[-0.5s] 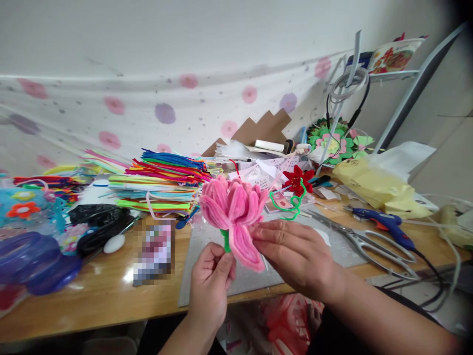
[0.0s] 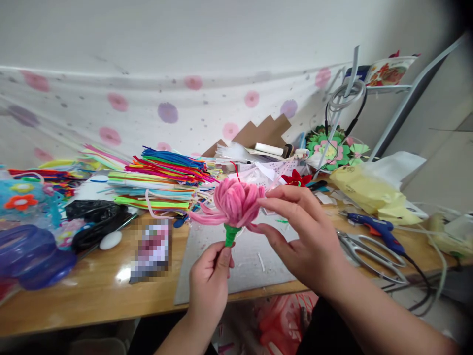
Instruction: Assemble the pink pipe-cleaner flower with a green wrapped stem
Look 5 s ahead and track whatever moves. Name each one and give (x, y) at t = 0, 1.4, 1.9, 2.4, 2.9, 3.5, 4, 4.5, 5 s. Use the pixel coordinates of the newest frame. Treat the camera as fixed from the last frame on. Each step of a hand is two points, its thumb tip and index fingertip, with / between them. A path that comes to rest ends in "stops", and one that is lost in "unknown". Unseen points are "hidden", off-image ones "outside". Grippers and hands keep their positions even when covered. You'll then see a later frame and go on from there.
pink pipe-cleaner flower with green stem: (234, 209) (223, 212) (229, 218) (228, 216) (220, 214) (223, 212) (230, 213) (227, 213) (220, 215)
left hand: (229, 247)/(231, 250) (227, 247)/(228, 261) (222, 249)/(225, 263) (216, 246)/(218, 261) (219, 246)/(222, 263) (218, 245)/(217, 256) (226, 246)/(226, 254) (227, 246)/(225, 256) (223, 247)/(224, 255)
right hand: (262, 224)/(257, 206) (250, 217)/(252, 200) (251, 234)/(241, 229) unknown

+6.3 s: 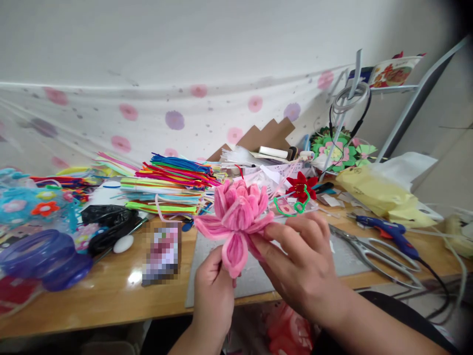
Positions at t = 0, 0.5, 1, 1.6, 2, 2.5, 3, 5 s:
pink pipe-cleaner flower with green stem: (237, 220) (226, 221) (228, 220) (224, 227) (223, 232) (228, 232) (231, 232) (235, 235)
left hand: (233, 251)/(236, 267) (226, 252)/(229, 254) (222, 255)/(225, 266) (226, 259)/(226, 264) (230, 259)/(229, 258) unknown
right hand: (263, 248)/(254, 243) (246, 259)/(242, 241) (251, 259)/(239, 252) (258, 264)/(251, 248) (264, 267)/(250, 260) (247, 288)/(244, 261) (261, 288)/(242, 273) (259, 272)/(244, 265)

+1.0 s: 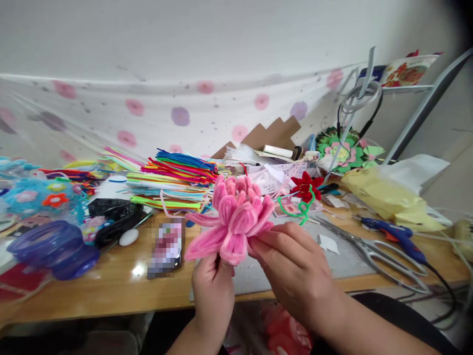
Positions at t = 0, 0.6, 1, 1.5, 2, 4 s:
pink pipe-cleaner flower with green stem: (235, 216) (231, 223) (230, 228) (237, 227) (239, 228) (243, 231)
right hand: (258, 255)/(247, 248) (266, 260)/(260, 245) (272, 264)/(260, 256) (256, 284)/(254, 257) (273, 283)/(252, 268) (268, 269)/(254, 261)

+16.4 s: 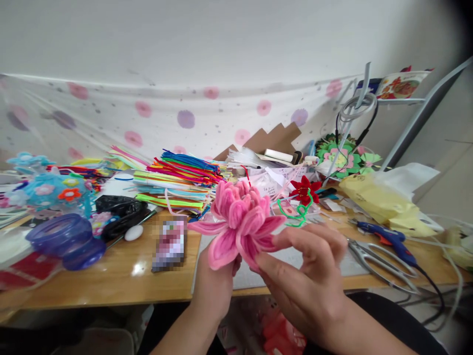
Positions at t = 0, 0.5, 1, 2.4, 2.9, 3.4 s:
pink pipe-cleaner flower with green stem: (239, 219) (242, 221) (240, 221) (235, 227) (243, 236) (239, 230)
left hand: (238, 244)/(234, 255) (244, 249)/(241, 257) (240, 243)/(241, 231) (233, 249)/(233, 245) unknown
right hand: (263, 255)/(259, 261) (277, 238)/(273, 214) (271, 253)/(262, 242) (253, 272)/(252, 258) (275, 271)/(262, 268) (280, 270)/(269, 247)

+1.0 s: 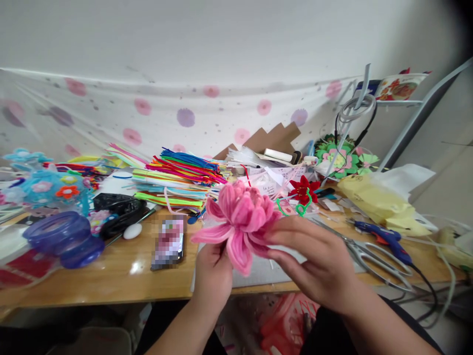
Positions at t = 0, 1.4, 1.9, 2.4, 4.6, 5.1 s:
pink pipe-cleaner flower with green stem: (240, 219) (234, 225) (243, 234) (239, 228) (241, 239) (243, 241)
left hand: (239, 241)/(241, 229) (233, 247)/(232, 243) unknown
right hand: (271, 250)/(263, 240) (253, 269)/(252, 255) (275, 268)/(263, 265) (280, 267)/(270, 245) (263, 270)/(252, 265) (258, 266)/(251, 268)

